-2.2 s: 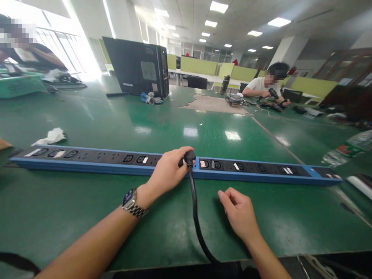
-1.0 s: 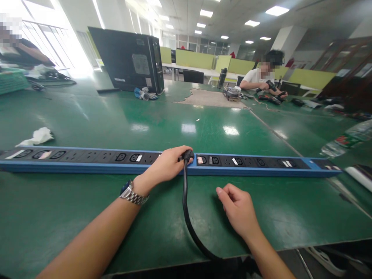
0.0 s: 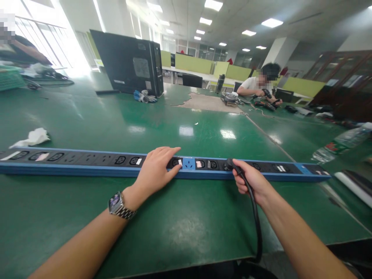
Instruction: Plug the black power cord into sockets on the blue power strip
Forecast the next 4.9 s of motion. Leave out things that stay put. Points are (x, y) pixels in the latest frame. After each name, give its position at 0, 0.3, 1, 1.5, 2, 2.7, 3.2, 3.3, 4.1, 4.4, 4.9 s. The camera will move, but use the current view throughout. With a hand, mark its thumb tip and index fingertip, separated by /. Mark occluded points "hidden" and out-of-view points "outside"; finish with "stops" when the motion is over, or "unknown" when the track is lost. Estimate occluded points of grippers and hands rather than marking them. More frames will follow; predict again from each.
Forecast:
black power cord with plug: (254, 205) (248, 204) (313, 203) (306, 201) (135, 216) (182, 211) (187, 211) (185, 210) (168, 214) (168, 213) (186, 215)
left hand: (152, 163)/(152, 149) (152, 164)/(152, 155) (151, 164)/(152, 157) (163, 168)/(161, 144) (120, 162)/(118, 152) (163, 163)/(161, 154) (162, 162)/(159, 154) (161, 159)/(158, 153) (160, 160)/(159, 153) (160, 158)/(158, 153) (165, 165)/(164, 157)
right hand: (205, 160)/(206, 172) (199, 158)/(203, 172) (248, 162)/(255, 174) (243, 152)/(245, 170) (198, 186)/(200, 201) (199, 189)/(202, 204) stops

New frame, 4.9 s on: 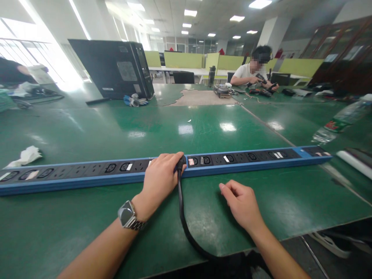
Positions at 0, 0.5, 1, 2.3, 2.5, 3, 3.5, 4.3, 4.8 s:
black power cord with plug: (181, 212) (232, 219) (242, 197) (211, 219) (135, 217) (131, 221) (178, 211) (181, 212) (198, 210)
left hand: (156, 165)/(155, 157) (181, 191)/(188, 170) (151, 166)/(150, 155) (171, 180)/(175, 164) (110, 159)/(106, 148) (115, 170)/(115, 160) (154, 160)/(152, 152) (155, 162)/(154, 154) (167, 174)/(164, 156)
right hand: (193, 185)/(198, 200) (185, 184)/(185, 201) (195, 153)/(197, 168) (170, 181)/(183, 193) (188, 169)/(197, 185) (191, 180)/(197, 193) (191, 178)/(197, 192) (190, 179)/(197, 193) (185, 172)/(179, 191)

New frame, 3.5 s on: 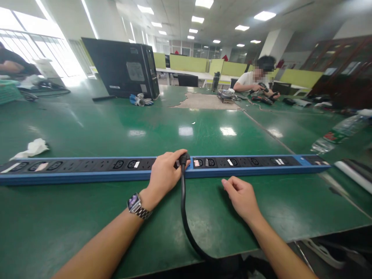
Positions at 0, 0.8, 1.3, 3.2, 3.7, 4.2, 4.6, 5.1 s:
black power cord with plug: (183, 211) (185, 211) (205, 210) (300, 199) (208, 209) (134, 217) (132, 218) (130, 218)
left hand: (161, 160)/(159, 152) (162, 162)/(161, 154) (175, 174)/(174, 156) (156, 164)/(157, 159) (164, 172)/(169, 157) (122, 165)/(121, 155) (120, 166)/(120, 155) (116, 161)/(115, 148)
right hand: (196, 180)/(201, 193) (195, 180)/(201, 194) (193, 173)/(185, 191) (244, 150)/(253, 167) (183, 181)/(191, 192) (194, 181)/(200, 195) stops

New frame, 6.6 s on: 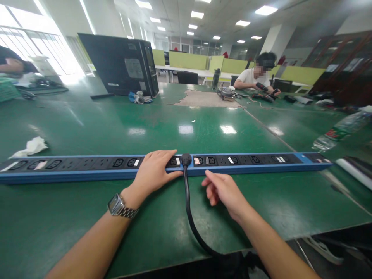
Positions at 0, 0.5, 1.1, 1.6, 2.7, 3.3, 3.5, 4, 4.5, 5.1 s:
black power cord with plug: (188, 211) (252, 195) (248, 200) (246, 201) (303, 194) (138, 213) (139, 216) (140, 216) (139, 217) (170, 210)
left hand: (153, 171)/(150, 151) (155, 172)/(152, 155) (156, 172)/(151, 154) (155, 172)/(151, 154) (154, 172)/(150, 153) (124, 158)/(116, 147) (121, 163)/(115, 155) (119, 167)/(121, 154) (118, 166)/(126, 156) (147, 160)/(151, 149)
right hand: (176, 170)/(174, 185) (204, 146)/(204, 161) (197, 154)/(199, 169) (201, 155)/(199, 167) (248, 154)/(254, 168) (184, 169)/(191, 185) (190, 171)/(194, 184) (189, 175)/(193, 187) stops

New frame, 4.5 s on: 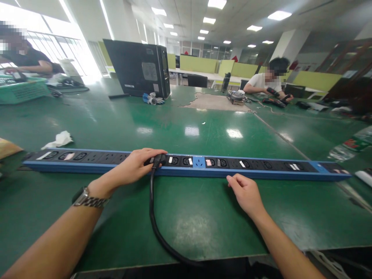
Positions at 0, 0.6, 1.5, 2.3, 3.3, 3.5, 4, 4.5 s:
black power cord with plug: (152, 213) (183, 209) (217, 204) (270, 204) (324, 198) (222, 213) (154, 212) (146, 212)
left hand: (133, 163)/(140, 154) (161, 159)/(165, 149) (162, 173)/(163, 153) (162, 173)/(163, 153) (173, 173)/(174, 147) (175, 168)/(183, 151) (121, 163)/(132, 151) (124, 159)/(138, 156)
right hand: (200, 176)/(203, 189) (199, 176)/(204, 189) (185, 149)/(182, 159) (224, 152)/(223, 167) (248, 150)/(252, 169) (192, 168)/(196, 184) (191, 174)/(190, 183) (193, 175)/(194, 186)

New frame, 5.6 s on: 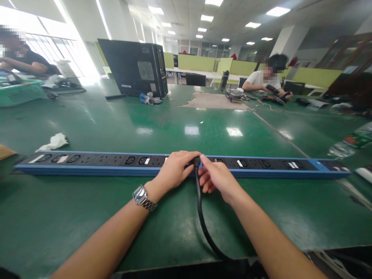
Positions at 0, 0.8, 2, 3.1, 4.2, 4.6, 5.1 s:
black power cord with plug: (200, 211) (254, 204) (232, 219) (151, 210) (220, 202) (260, 204) (291, 204)
left hand: (165, 165)/(173, 156) (163, 174)/(164, 156) (183, 181)/(187, 165) (143, 157)/(141, 147) (166, 176)/(164, 155) (166, 174)/(164, 156) (166, 173)/(164, 156)
right hand: (169, 158)/(169, 176) (205, 159)/(207, 172) (190, 184)/(206, 199) (193, 178)/(204, 192) (187, 150)/(184, 162) (208, 158)/(211, 171) (247, 157)/(243, 163)

